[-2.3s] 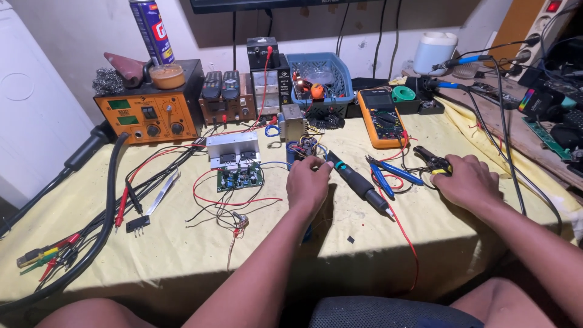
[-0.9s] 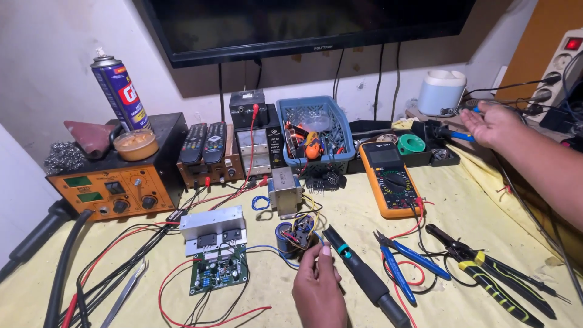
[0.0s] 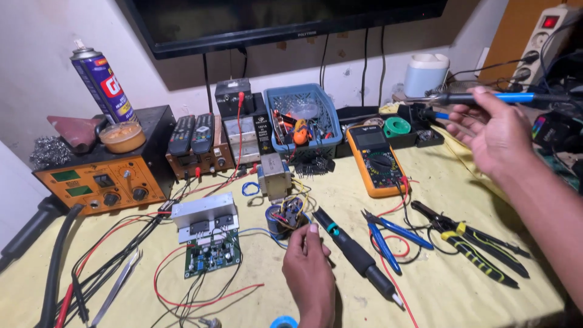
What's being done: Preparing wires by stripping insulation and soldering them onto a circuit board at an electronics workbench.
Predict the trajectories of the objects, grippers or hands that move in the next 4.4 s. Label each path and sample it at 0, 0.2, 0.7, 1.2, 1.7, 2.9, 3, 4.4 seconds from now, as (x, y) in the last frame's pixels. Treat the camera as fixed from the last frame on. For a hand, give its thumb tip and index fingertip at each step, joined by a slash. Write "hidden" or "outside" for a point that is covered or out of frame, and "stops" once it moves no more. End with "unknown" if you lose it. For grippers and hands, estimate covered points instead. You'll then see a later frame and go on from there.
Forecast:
blue-handled soldering iron: (487, 97) (425, 151) (379, 184) (372, 189) (372, 190) (370, 191) stops
right hand: (474, 92)/(471, 91) (418, 145)/(410, 147) (372, 174)/(362, 181) (365, 179)/(356, 187) (365, 181)/(356, 188) (364, 181)/(357, 191) (365, 183)/(358, 192) (365, 188)/(359, 192)

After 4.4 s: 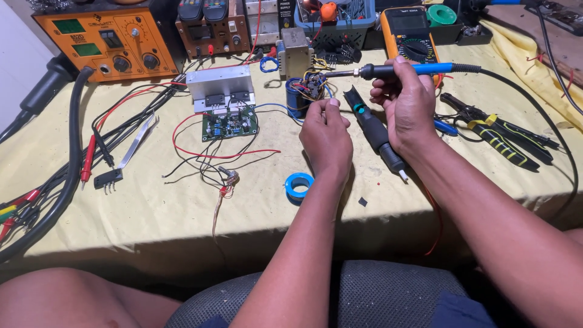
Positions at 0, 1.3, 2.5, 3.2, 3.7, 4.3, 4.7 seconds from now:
blue-handled soldering iron: (404, 69) (405, 69) (414, 68) (517, 27) outside outside outside
thin blue wire: (291, 116) (291, 116) (291, 116) (303, 127) stops
left hand: (330, 100)/(339, 108) (329, 103)/(339, 110) (332, 103)/(343, 112) (345, 130)/(323, 115) (361, 168)/(339, 132) (360, 181)/(343, 156) (359, 184)/(348, 157)
right hand: (398, 59)/(389, 65) (398, 55)/(388, 67) (410, 56)/(396, 61) (502, 18)/(502, 10) outside outside outside

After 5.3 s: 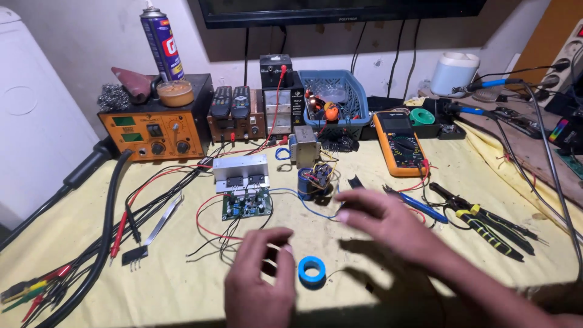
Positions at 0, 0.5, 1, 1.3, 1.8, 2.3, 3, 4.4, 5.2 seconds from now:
green circuit board with aluminium heatsink: (244, 189) (243, 186) (240, 186) (224, 179) (227, 181) (229, 186) (219, 194) (259, 193) (239, 189)
blue solder spool: (312, 272) (325, 245) (321, 245) (322, 245) (322, 244) (319, 247) stops
left hand: (284, 247)/(293, 236) (217, 189)/(201, 170) (216, 175)/(210, 165) (196, 167)/(186, 156) (189, 167)/(172, 153) (198, 169)/(183, 155) (204, 170)/(190, 155) (236, 201)/(233, 201) (197, 179)/(243, 171)
right hand: (339, 218)/(332, 200) (314, 259)/(317, 226) (309, 255)/(313, 228) (309, 254)/(314, 228) (308, 254)/(313, 232) (330, 234)/(325, 227) (208, 160)/(225, 155) (285, 166)/(257, 171) (226, 149)/(226, 162)

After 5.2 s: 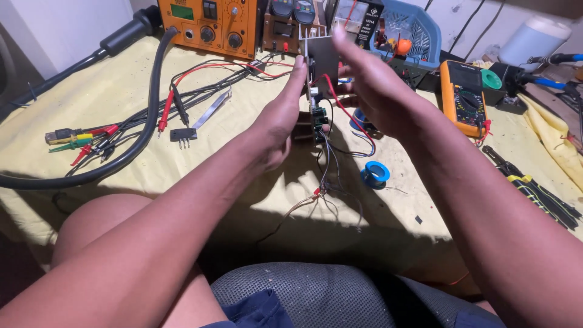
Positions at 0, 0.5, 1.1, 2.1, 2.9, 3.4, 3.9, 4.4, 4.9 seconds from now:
green circuit board with aluminium heatsink: (318, 91) (311, 103) (302, 125) stops
left hand: (300, 55)/(323, 74) (260, 62)/(285, 93) (290, 106)/(277, 111) (279, 119)/(278, 117) (276, 120)/(278, 123) (275, 123)/(277, 122) (275, 129)/(277, 124) stops
right hand: (338, 29)/(308, 58) (317, 80)/(307, 68) (295, 100)/(296, 96) (389, 153)/(380, 144) (407, 165)/(394, 154) (409, 171)/(393, 158) stops

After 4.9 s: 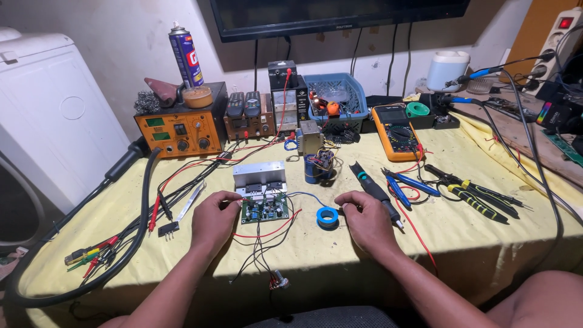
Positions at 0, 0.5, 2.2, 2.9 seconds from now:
left hand: (237, 205)/(242, 200) (236, 204)/(242, 200) (242, 200)/(241, 193) (216, 228)/(216, 220)
right hand: (347, 206)/(334, 202) (346, 207)/(334, 203) (387, 205)/(370, 206) outside

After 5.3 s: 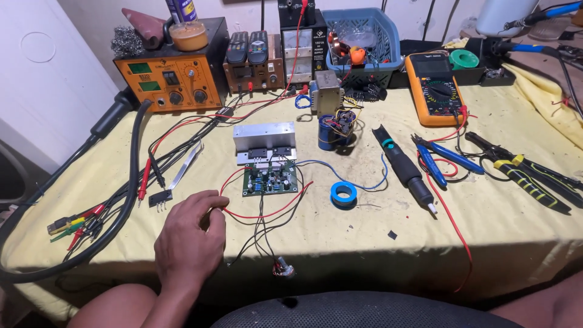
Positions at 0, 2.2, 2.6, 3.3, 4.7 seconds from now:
loose red wire: hidden hidden hidden (395, 263) (345, 233)
left hand: (211, 214)/(229, 206) (213, 213)/(230, 204) (232, 199)/(233, 178) (329, 208)/(348, 196) (340, 233)/(349, 229)

